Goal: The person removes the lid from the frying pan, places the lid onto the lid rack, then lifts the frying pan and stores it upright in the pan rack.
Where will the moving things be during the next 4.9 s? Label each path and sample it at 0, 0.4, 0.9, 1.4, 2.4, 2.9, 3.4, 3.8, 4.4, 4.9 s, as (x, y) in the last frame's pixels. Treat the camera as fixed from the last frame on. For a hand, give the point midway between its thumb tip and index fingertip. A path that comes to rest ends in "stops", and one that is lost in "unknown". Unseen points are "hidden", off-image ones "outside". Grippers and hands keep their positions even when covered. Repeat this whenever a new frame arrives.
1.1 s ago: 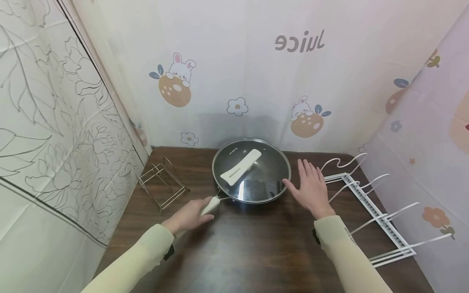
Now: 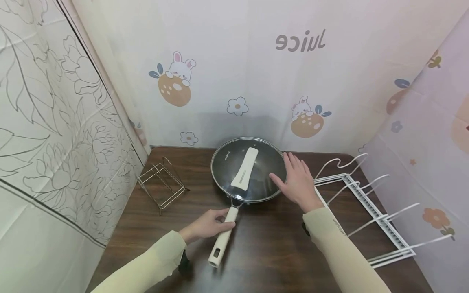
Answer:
glass lid with white handle: (249, 169) (249, 169) (249, 169) (249, 168) (249, 168) (249, 167) (249, 162) (250, 157) (243, 150) (239, 147)
left hand: (240, 218) (242, 217) (250, 223) (258, 225) (257, 222) (257, 222) (258, 224) (261, 226) (240, 202) (212, 183)
right hand: (285, 164) (275, 163) (265, 159) (255, 159) (255, 162) (257, 161) (259, 155) (262, 150) (260, 144) (258, 141)

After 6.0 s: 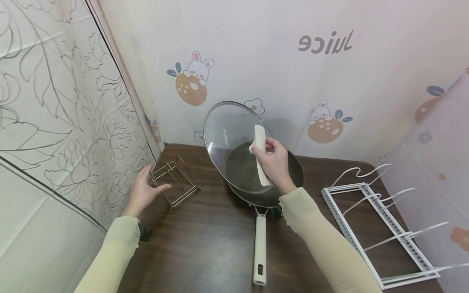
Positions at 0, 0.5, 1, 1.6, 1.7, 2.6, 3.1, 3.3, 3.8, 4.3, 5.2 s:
glass lid with white handle: (242, 147) (235, 144) (228, 143) (211, 137) (209, 137) (196, 132) (194, 139) (194, 143) (197, 151) stops
small metal wire lid rack: (175, 182) (178, 182) (189, 181) (192, 180) (193, 180) (194, 179) (195, 178) (194, 179) (193, 177) stops
left hand: (167, 175) (165, 175) (178, 171) (184, 168) (184, 168) (188, 166) (188, 166) (188, 166) (187, 164) stops
right hand: (265, 143) (260, 142) (253, 141) (240, 139) (238, 139) (222, 137) (218, 146) (218, 150) (218, 155) (218, 157) (218, 161)

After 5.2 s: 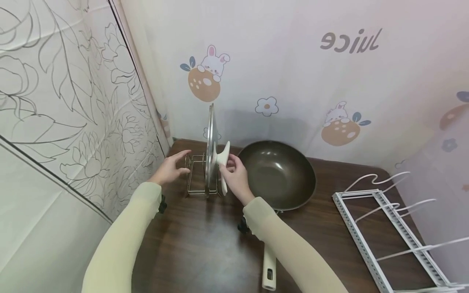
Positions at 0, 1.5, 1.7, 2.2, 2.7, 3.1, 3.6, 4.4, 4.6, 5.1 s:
left hand: (196, 160) (190, 146) (190, 137) (201, 115) (237, 132) (262, 160) (267, 199) (280, 226) (282, 230) (283, 231)
right hand: (230, 160) (225, 161) (237, 157) (271, 154) (311, 160) (339, 171) (384, 182) (419, 206) (410, 204) (403, 204)

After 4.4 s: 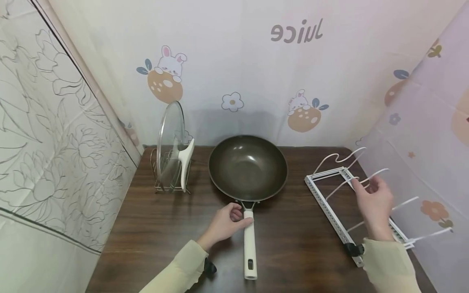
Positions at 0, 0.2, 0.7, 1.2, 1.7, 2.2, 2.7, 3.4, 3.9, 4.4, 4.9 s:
white pan rack with dividers: (359, 211) (359, 211) (360, 210) (358, 203) (354, 199) (354, 197) (338, 186) (330, 171) (325, 169) stops
right hand: (372, 179) (365, 178) (360, 179) (357, 175) (357, 172) (357, 171) (345, 167) (340, 160) (336, 157) (334, 156) (332, 156)

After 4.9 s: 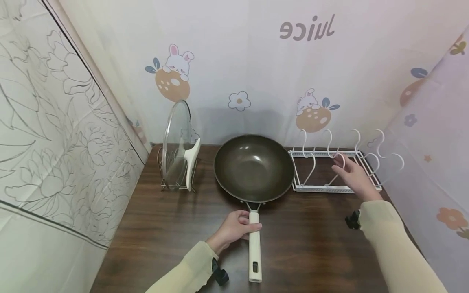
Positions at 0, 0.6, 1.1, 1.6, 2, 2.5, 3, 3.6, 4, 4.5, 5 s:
frying pan with white handle: (254, 168) (252, 168) (250, 168) (250, 168) (249, 167) (249, 167) (249, 167) (252, 149) (264, 130) (295, 112) (313, 106)
left hand: (264, 223) (268, 222) (275, 222) (282, 219) (285, 217) (286, 214) (285, 215) (291, 206) (303, 197) (324, 191) (342, 196)
right hand: (342, 158) (353, 173) (317, 199) (301, 234) (296, 248) (291, 248) (290, 248) (297, 242) (305, 234) (315, 225) (330, 227)

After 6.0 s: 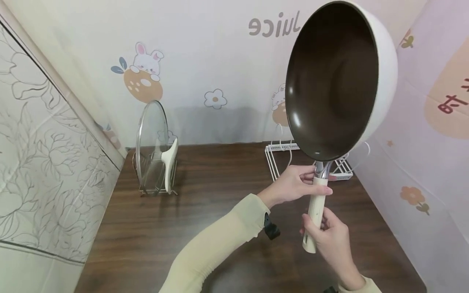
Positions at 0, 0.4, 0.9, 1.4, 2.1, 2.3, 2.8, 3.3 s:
frying pan with white handle: (339, 81) (337, 94) (318, 110) (310, 121) (299, 131) (297, 133) (295, 138) (295, 139)
left hand: (341, 185) (338, 191) (328, 194) (321, 198) (315, 198) (312, 196) (309, 200) (299, 197)
right hand: (313, 216) (313, 216) (309, 218) (303, 222) (298, 220) (296, 219) (293, 223) (300, 215)

